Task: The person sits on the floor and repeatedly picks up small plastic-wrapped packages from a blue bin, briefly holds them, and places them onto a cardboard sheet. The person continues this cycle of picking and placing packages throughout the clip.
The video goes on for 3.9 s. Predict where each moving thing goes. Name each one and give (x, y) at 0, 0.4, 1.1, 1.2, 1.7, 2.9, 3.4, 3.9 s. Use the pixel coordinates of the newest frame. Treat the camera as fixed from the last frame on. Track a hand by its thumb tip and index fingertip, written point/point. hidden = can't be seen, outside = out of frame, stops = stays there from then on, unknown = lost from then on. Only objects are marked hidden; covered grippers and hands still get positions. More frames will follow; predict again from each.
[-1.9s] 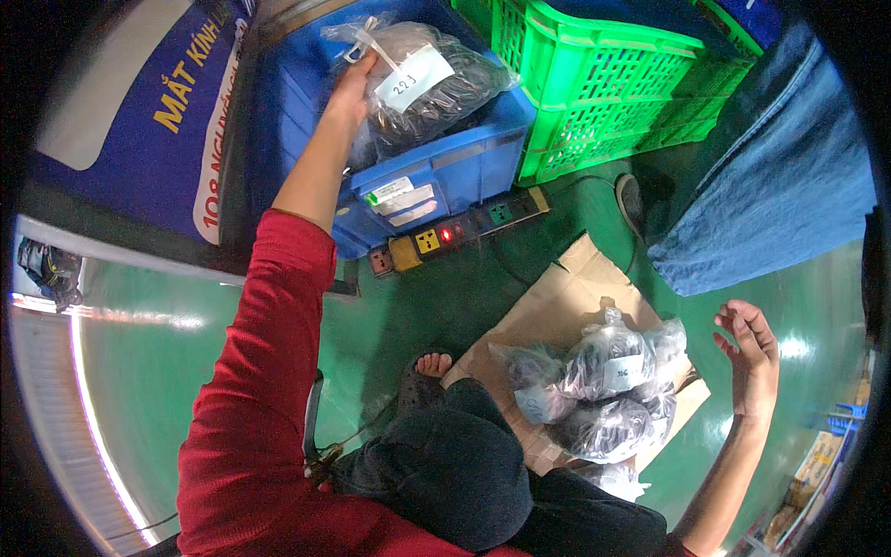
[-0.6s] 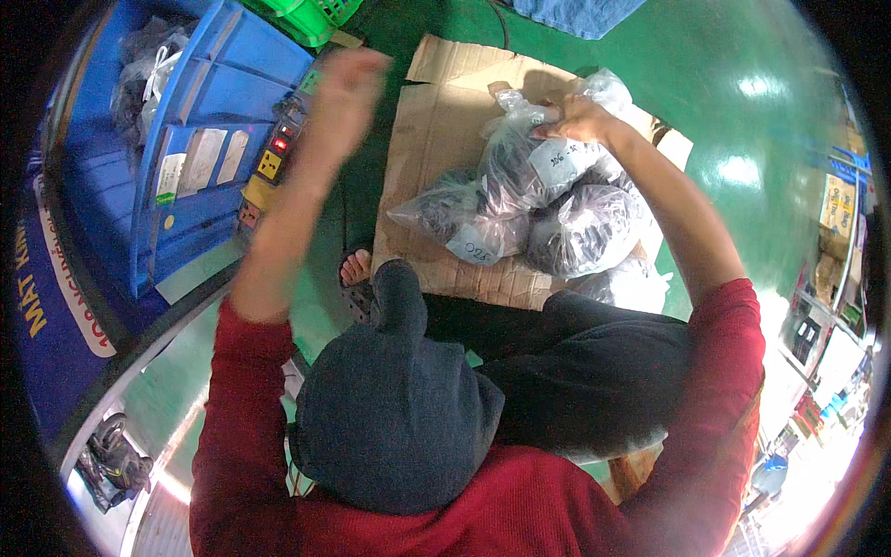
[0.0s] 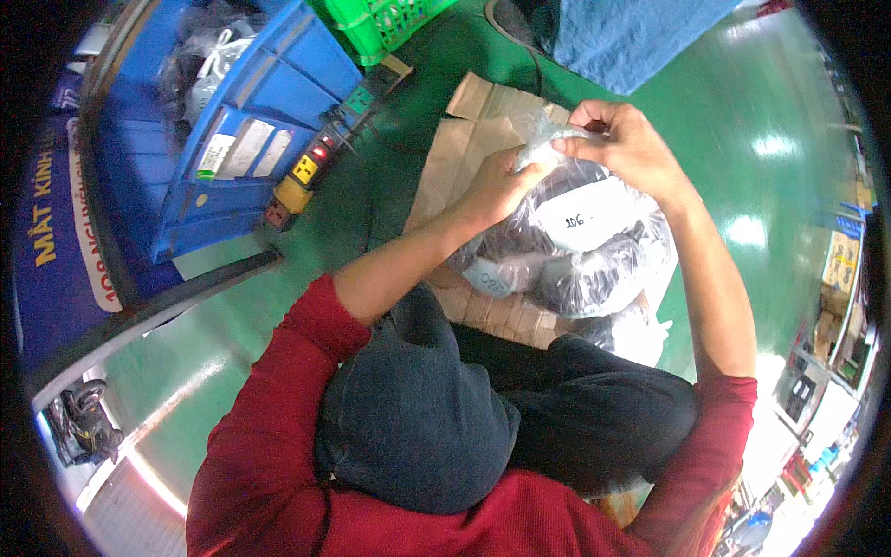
plastic bag of dark parts labeled 206: (574, 202) (240, 70) hidden hidden hidden hidden hidden hidden
small plastic bag of dark parts with pale blue label: (498, 265) (498, 265) (498, 265) (498, 265) (499, 257) (122, 106) (179, 110) (179, 110)
whitish plastic bag labeled 0.8: (561, 173) (561, 173) (561, 173) (561, 173) (598, 179) (593, 178) (588, 172) (573, 166)
left hand: (547, 168)/(548, 169) (132, 116)/(157, 86) (149, 94)/(132, 98) (174, 66)/(158, 56) (498, 266)/(499, 228) (94, 126)/(106, 114) (134, 96)/(111, 96) (542, 174)/(546, 68)
right hand: (566, 144)/(571, 133) (634, 75)/(627, 86) (539, 200)/(531, 184) (514, 232)/(506, 212) (646, 148)/(642, 140) (631, 82)/(623, 82) (619, 171)/(635, 139) (608, 163)/(548, 107)

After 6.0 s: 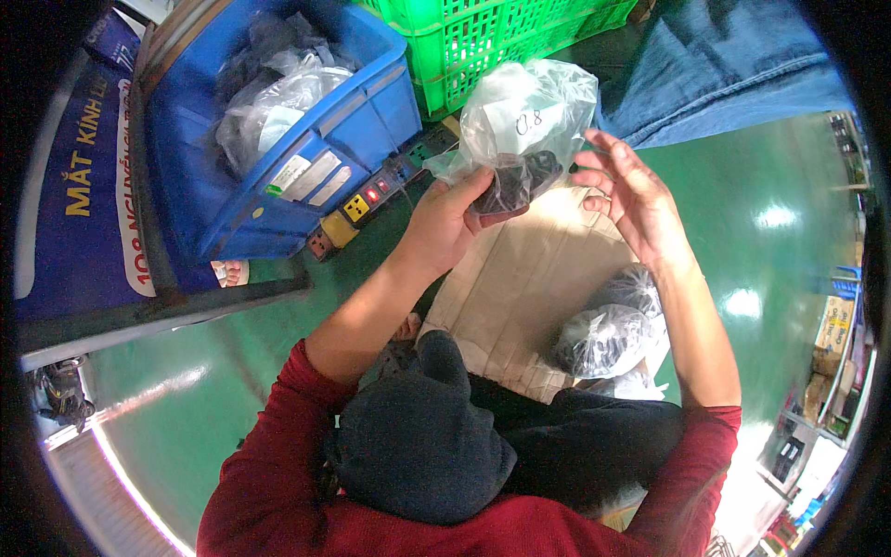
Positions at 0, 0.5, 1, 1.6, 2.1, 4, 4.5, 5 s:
plastic bag of dark parts labeled 197: (606, 341) (606, 341) (606, 341) (606, 341) (578, 332) (606, 193) (611, 192) (569, 185)
left hand: (484, 168)/(506, 155) (515, 187)/(518, 155) (503, 204)/(508, 151) (351, 33)/(313, 6) (574, 303)/(578, 272) (579, 176)/(588, 144) (446, 134)/(553, 137) (500, 188)/(537, 131)
right hand: (622, 146)/(586, 138) (567, 177)/(574, 143) (553, 202)/(558, 174) (658, 272)/(657, 256) (607, 339)/(606, 324) (678, 198)/(678, 185) (682, 209)/(696, 192) (651, 245)/(644, 233)

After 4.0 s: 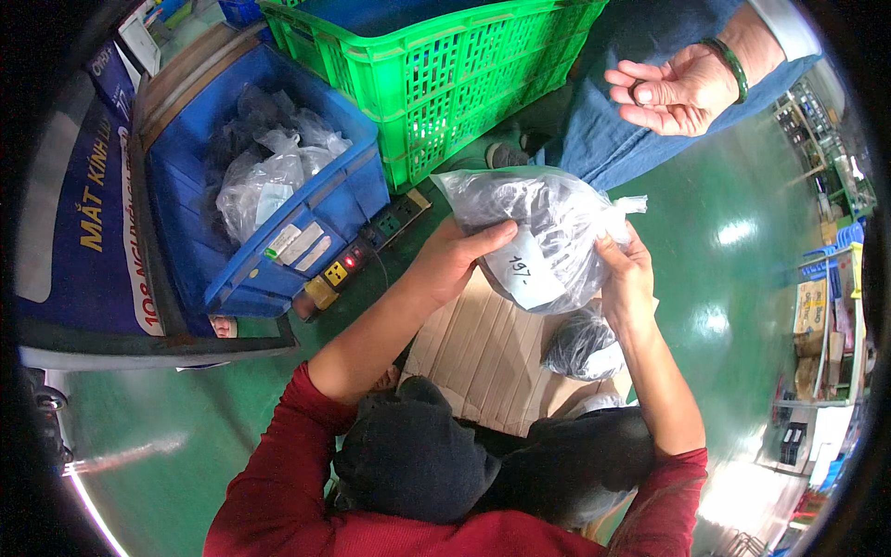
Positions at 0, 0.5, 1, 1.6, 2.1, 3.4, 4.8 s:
plastic bag of dark parts labeled 197: (536, 237) (538, 235) (511, 234) (467, 249) (182, 166) hidden (263, 172)
plastic bag of black parts labeled 252: (585, 345) (585, 345) (585, 345) (585, 345) hidden (583, 340) (184, 151)
knotted plastic bag of gray parts: (596, 405) (596, 405) (596, 405) hidden hidden (584, 420) (582, 370)
left hand: (511, 227)/(519, 202) (412, 205)/(496, 200) (454, 242)/(481, 196) (401, 223)/(443, 212) (261, 271)/(294, 246) (592, 339)/(586, 301) (121, 132)/(136, 111)
right hand: (597, 230)/(597, 220) (598, 237)/(608, 221) (580, 271)/(572, 262) (520, 237)/(522, 227) (189, 94)/(197, 75) (617, 425)/(632, 396) (601, 377)/(607, 360)

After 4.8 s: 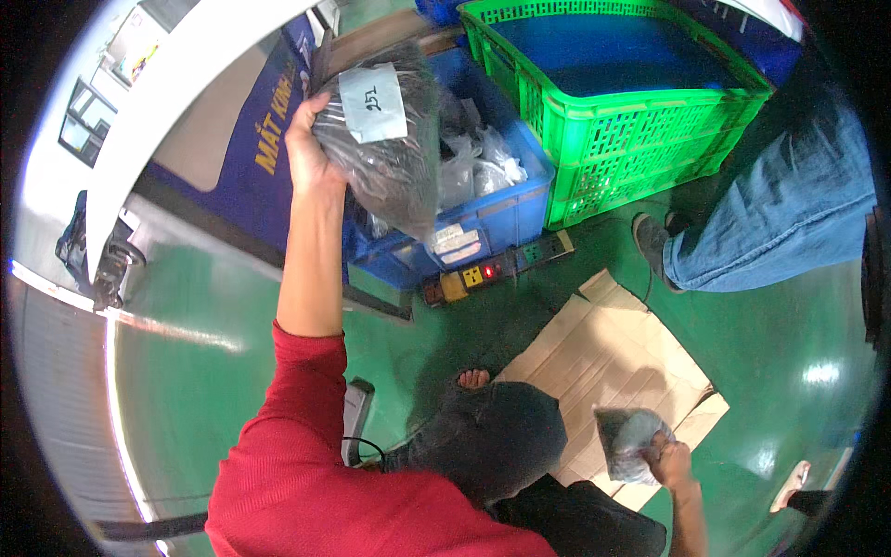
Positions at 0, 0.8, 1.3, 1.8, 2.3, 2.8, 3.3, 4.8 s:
plastic bag of black parts labeled 252: (383, 136) (453, 112) hidden hidden hidden hidden hidden hidden
knotted plastic bag of gray parts: (633, 443) (625, 395) (523, 208) (377, 89) hidden hidden hidden hidden
flat brown cardboard sheet: (613, 390) (613, 390) (613, 390) (613, 390) (613, 390) (608, 390) (635, 269) (431, 135)
left hand: (324, 96)/(339, 83) (464, 105)/(440, 84) (517, 177)/(512, 163) (343, 75)/(350, 74) (413, 85)/(388, 64) (530, 332)/(524, 323) (448, 227)/(452, 219) (380, 249)/(401, 218)
right hand: (645, 455)/(657, 442) (644, 398)/(657, 396) (556, 181)/(552, 113) (718, 378)/(725, 360) (653, 500)/(661, 499) (661, 471)/(661, 466) (696, 446)/(700, 436) (456, 235)/(466, 267)

